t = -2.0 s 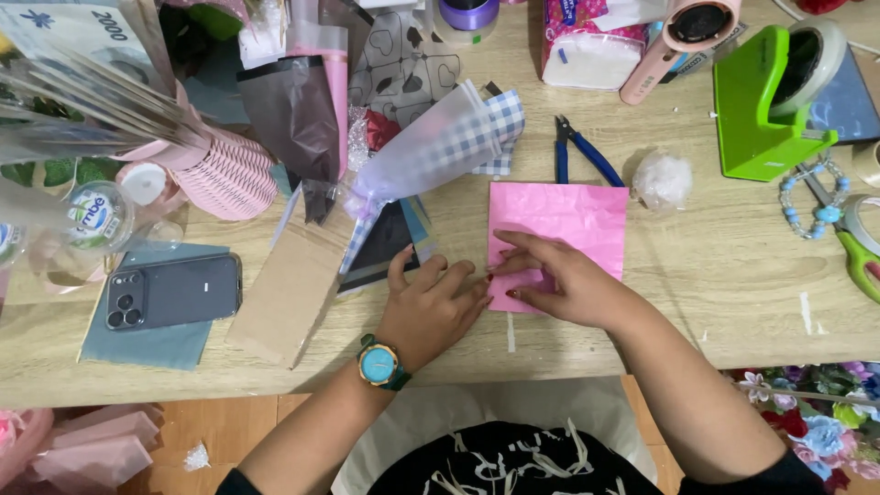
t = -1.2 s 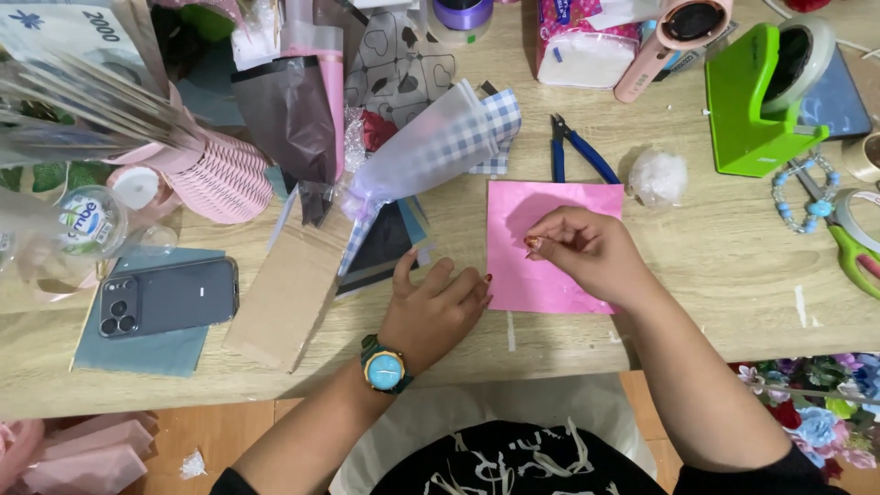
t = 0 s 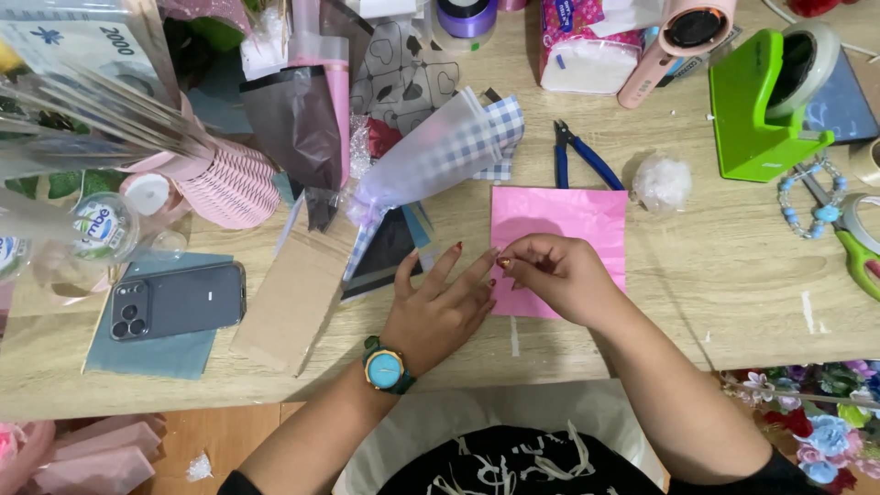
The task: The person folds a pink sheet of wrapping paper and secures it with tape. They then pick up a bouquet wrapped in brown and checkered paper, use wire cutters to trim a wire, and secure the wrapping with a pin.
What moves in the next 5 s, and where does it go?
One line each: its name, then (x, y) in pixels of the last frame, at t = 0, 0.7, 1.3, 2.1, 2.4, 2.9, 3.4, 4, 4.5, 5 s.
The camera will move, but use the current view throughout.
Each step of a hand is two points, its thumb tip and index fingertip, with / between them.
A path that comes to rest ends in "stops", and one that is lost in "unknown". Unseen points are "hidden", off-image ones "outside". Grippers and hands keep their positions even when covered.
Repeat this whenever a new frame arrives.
right hand: (505, 265)/(498, 260) (501, 264)/(496, 240) (508, 271)/(497, 238) (506, 282)/(502, 276) (512, 271)/(496, 256) (512, 266)/(501, 259) (508, 258)/(503, 253) (494, 250)/(490, 242) (494, 245)/(489, 229) (509, 254)/(505, 253)

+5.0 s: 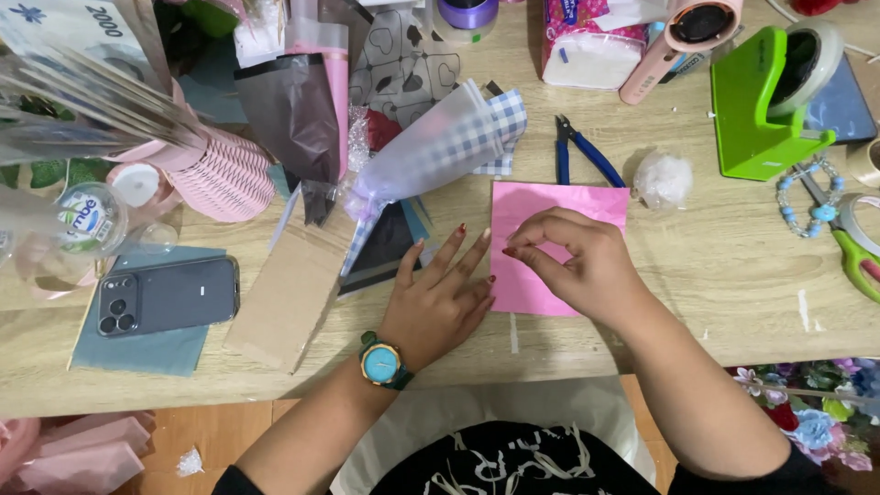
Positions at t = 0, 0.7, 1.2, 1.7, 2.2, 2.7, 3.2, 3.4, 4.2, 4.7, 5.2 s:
left hand: (491, 294)/(487, 284) (490, 297)/(480, 291) (487, 298)/(483, 289) (487, 297)/(482, 257) (484, 299)/(493, 272) (487, 300)/(492, 274) (488, 300)/(491, 274) (488, 300)/(491, 273) (487, 301)/(490, 273) (483, 299)/(473, 246) (484, 301)/(471, 251)
right hand: (512, 249)/(508, 248) (508, 267)/(504, 263) (504, 275)/(500, 271) (504, 275)/(500, 271) (502, 281)/(501, 276) (501, 281)/(501, 274) (498, 281)/(498, 272) (498, 284)/(495, 274) (498, 285)/(507, 256) (495, 279)/(503, 251) (495, 275)/(499, 252)

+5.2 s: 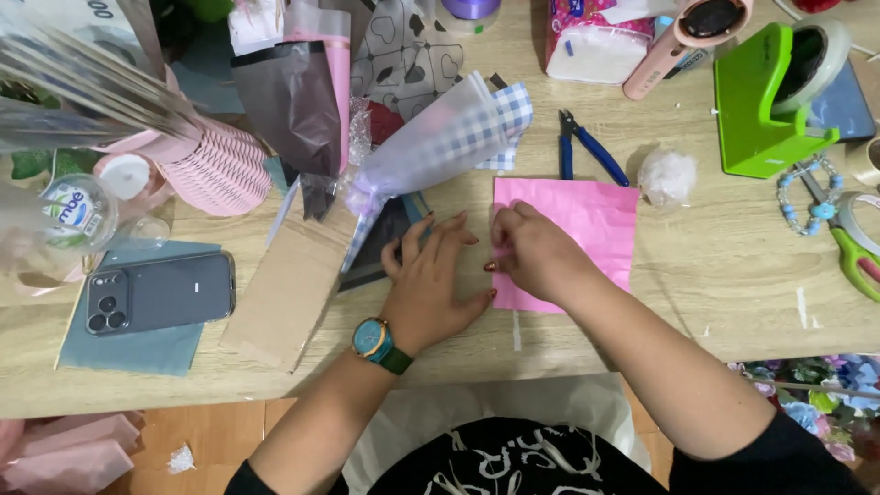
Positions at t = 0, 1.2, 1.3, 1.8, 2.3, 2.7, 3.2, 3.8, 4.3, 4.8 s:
pink wrapping paper sheet: (564, 245) (562, 256) (555, 253) (547, 268) (538, 280) (536, 276) (536, 282) (525, 280) stops
left hand: (487, 297)/(474, 246) (510, 228)/(495, 178) (509, 213)/(481, 168) (508, 220)/(479, 181) (518, 229)/(489, 184) (514, 221)/(475, 178) (517, 231)/(480, 186) (508, 222)/(474, 175) (508, 220)/(468, 177) (508, 220)/(467, 174)
right hand: (497, 270)/(501, 247) (529, 231)/(517, 200) (517, 218)/(511, 192) (518, 225)/(520, 205) (513, 220)/(516, 218) (531, 223)/(517, 170) (525, 216)/(514, 164) (532, 225)/(523, 142) stops

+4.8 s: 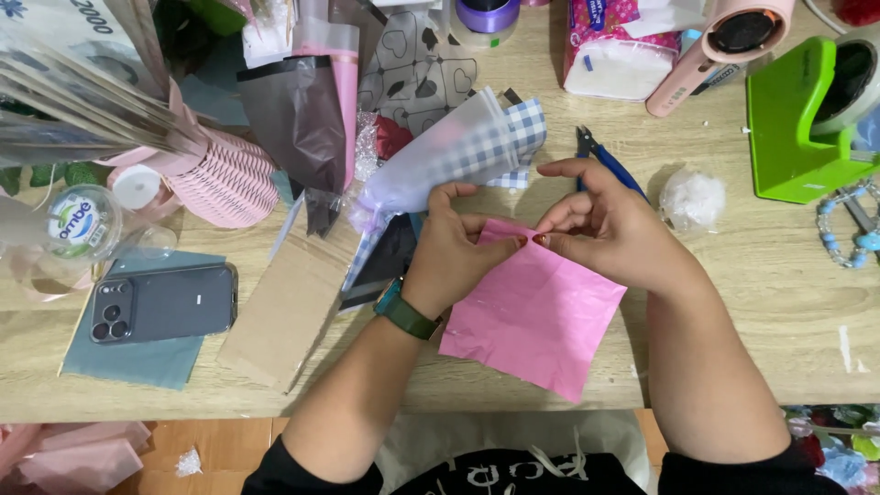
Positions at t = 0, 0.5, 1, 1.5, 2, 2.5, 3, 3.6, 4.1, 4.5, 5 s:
pink wrapping paper sheet: (533, 308) (530, 306) (531, 291) (527, 289) (525, 284) (533, 236) (522, 190) (587, 122) (784, 87) (683, 110) (563, 137)
bouquet in brown and checkered wrapping: (364, 170) (364, 170) (364, 170) (364, 170) (364, 170) (364, 170) (364, 170) (372, 178) (511, 191) (527, 95) (500, 92)
left hand: (517, 243)/(476, 193) (499, 214)/(475, 192) (511, 244)/(472, 185) (512, 230)/(479, 185) (497, 216)/(460, 179) (528, 243)/(495, 185) (483, 184)/(466, 202) (377, 252)/(312, 208) (516, 273)/(425, 231) (569, 163)/(459, 155) (360, 212)/(302, 196)
right hand: (546, 249)/(540, 167) (555, 243)/(545, 174) (576, 246)/(557, 160) (563, 216)/(559, 152) (551, 230)/(550, 163) (640, 143)/(619, 120) (566, 163)/(561, 177) (650, 124)/(636, 139) (711, 117)/(704, 112) (694, 123)/(686, 124) (610, 158)/(619, 132)

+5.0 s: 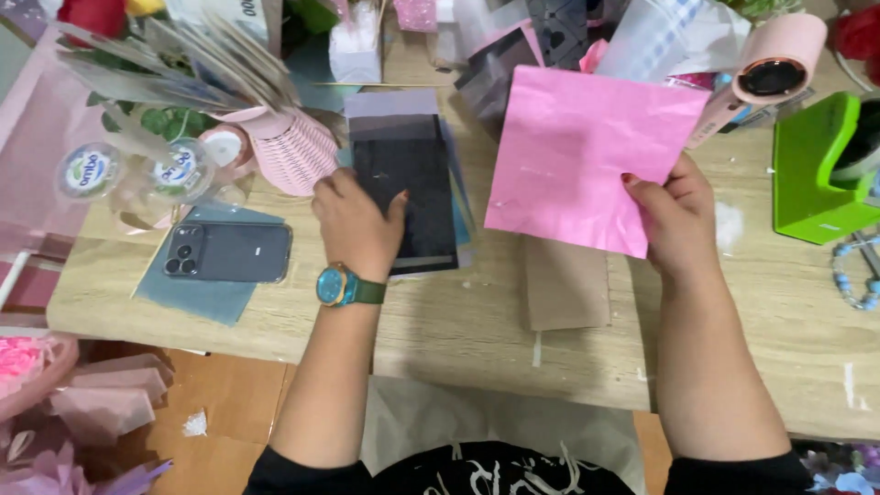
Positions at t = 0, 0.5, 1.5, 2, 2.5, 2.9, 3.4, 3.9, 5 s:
pink wrapping paper sheet: (590, 159) (495, 217) (406, 234) (386, 212) stops
bouquet in brown and checkered wrapping: (577, 66) (577, 66) (577, 66) (559, 131) (576, 104) (562, 102) (558, 108) (550, 116) (546, 121)
left hand: (398, 199)/(351, 176) (412, 215)/(386, 193) (376, 235)/(355, 202) (534, 229)/(520, 190) (560, 196)/(559, 166) (572, 190)/(563, 154) (541, 198)/(539, 161) (542, 199)/(537, 158) (523, 162)/(518, 171)
right hand: (631, 181)/(641, 159) (539, 226)/(529, 214) (464, 236)/(470, 185) (608, 158)/(599, 134) (580, 175)/(576, 169) (599, 161)/(588, 161) (559, 181)/(552, 180) (562, 165)/(560, 166) (537, 169)/(552, 140)

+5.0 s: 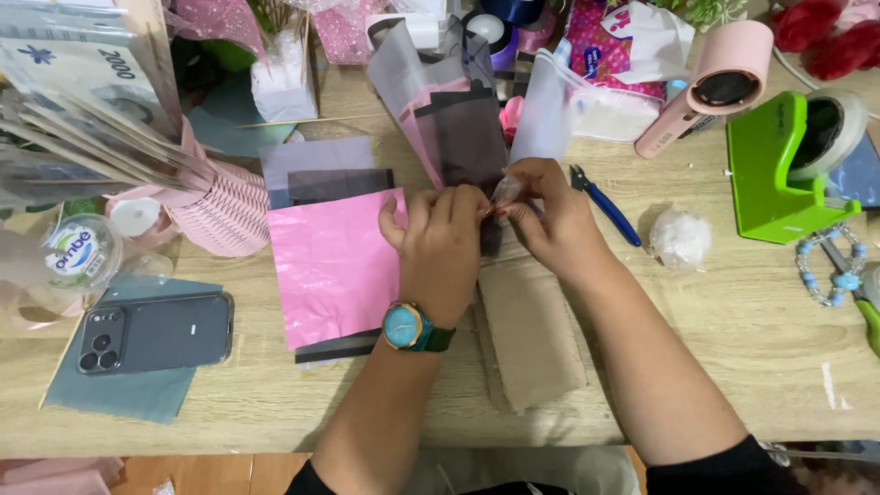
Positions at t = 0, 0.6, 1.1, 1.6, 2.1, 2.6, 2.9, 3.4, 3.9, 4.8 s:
blue-handled wire cutters: (597, 201) (597, 201) (597, 201) (581, 211) (618, 175) (570, 239) (575, 248) stops
left hand: (480, 200)/(475, 211) (461, 204)/(481, 196) (464, 235)/(471, 231) (502, 227)/(499, 216) (493, 215)/(501, 200) (490, 214)/(504, 204) (492, 221)/(512, 214) (497, 221)/(512, 220) (492, 217)/(508, 215) (494, 245)/(508, 201)
right hand: (496, 205)/(508, 172) (518, 199)/(514, 197) (523, 198)/(517, 200) (594, 198)/(622, 159) (604, 206)/(631, 157) (601, 283)/(582, 216) (609, 283)/(576, 229) (608, 279)/(570, 234) (592, 277)/(562, 237) (596, 283)/(577, 240)

